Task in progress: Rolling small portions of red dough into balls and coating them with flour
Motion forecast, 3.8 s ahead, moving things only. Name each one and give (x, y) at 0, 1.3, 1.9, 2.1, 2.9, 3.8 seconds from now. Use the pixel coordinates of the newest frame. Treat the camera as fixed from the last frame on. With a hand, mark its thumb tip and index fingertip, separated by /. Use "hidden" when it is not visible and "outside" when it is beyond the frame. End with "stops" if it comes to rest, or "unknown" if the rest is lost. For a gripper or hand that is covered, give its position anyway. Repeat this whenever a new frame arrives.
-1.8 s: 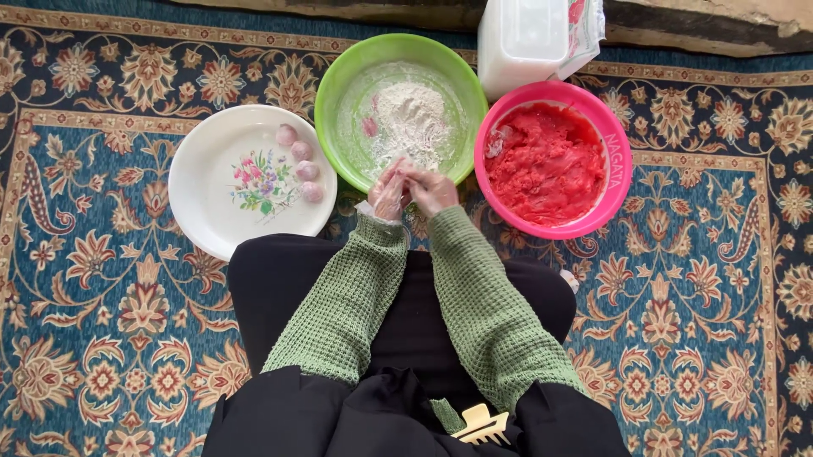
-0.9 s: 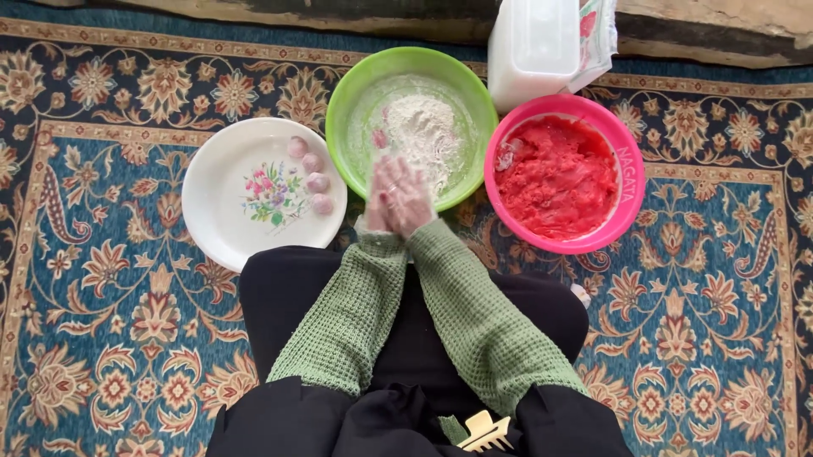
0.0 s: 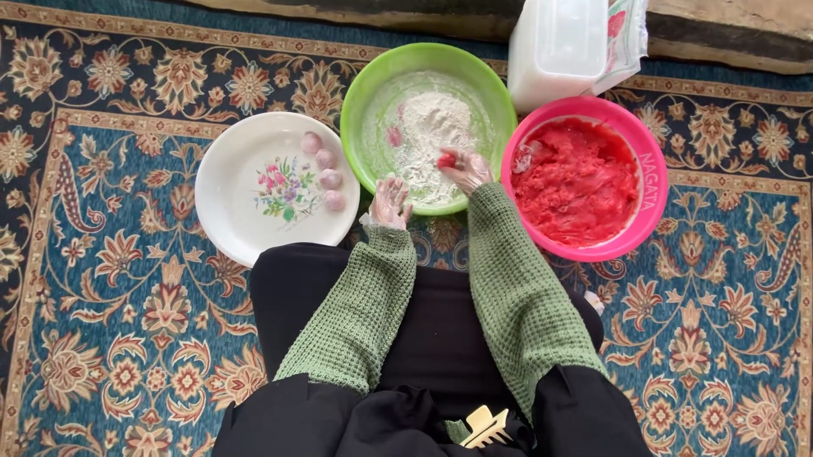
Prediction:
left hand: (381, 177)/(396, 177) (385, 201)/(394, 189) (388, 195)/(396, 189) (388, 192)/(396, 186) (389, 193)/(396, 188) (394, 197)/(398, 194)
right hand: (431, 179)/(429, 168) (430, 178)/(426, 167) (436, 180)/(430, 163) (437, 181)/(439, 181) (436, 161)/(435, 159) (430, 160)/(432, 165)

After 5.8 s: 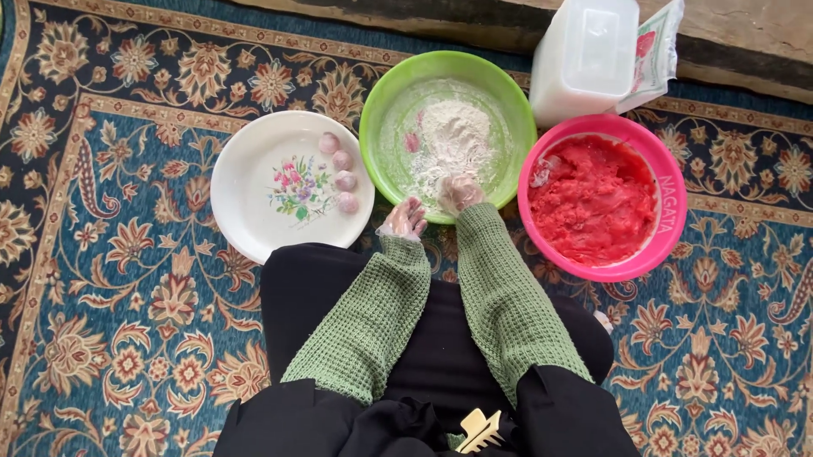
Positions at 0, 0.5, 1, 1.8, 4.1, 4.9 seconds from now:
left hand: (411, 203)/(414, 200) (412, 206)/(415, 203) (413, 204)/(417, 202) (413, 204)/(415, 201) (411, 207)/(414, 201) (407, 181)/(448, 157)
right hand: (445, 199)/(449, 191) (445, 202)/(447, 190) (457, 179)/(449, 183) (438, 205)/(441, 201) (443, 190)/(449, 187) (410, 193)/(393, 179)

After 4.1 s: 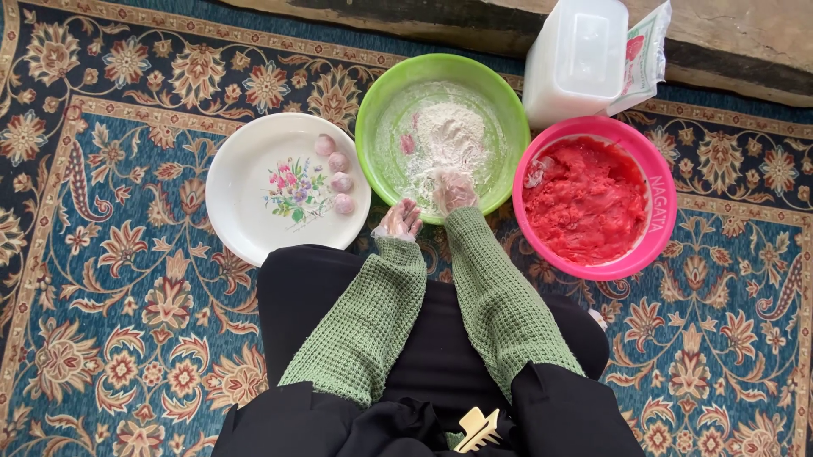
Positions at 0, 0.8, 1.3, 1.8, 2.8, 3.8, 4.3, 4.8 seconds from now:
small red dough ball: hidden hidden hidden hidden (444, 185) (424, 168) (418, 173) (414, 174)
left hand: (403, 204)/(406, 198) (399, 178)/(440, 154) (461, 134)/(490, 126) (445, 163)/(445, 153) (414, 174)/(392, 176) (415, 155)/(418, 154) (431, 162)/(427, 166) (405, 157)/(414, 172)
right hand: (435, 187)/(441, 184) (402, 190)/(384, 175) (433, 167)/(438, 162) (451, 164)/(441, 159) (451, 171)/(445, 174) (417, 178)/(419, 153) (411, 183)/(419, 163) (410, 190)/(418, 158)

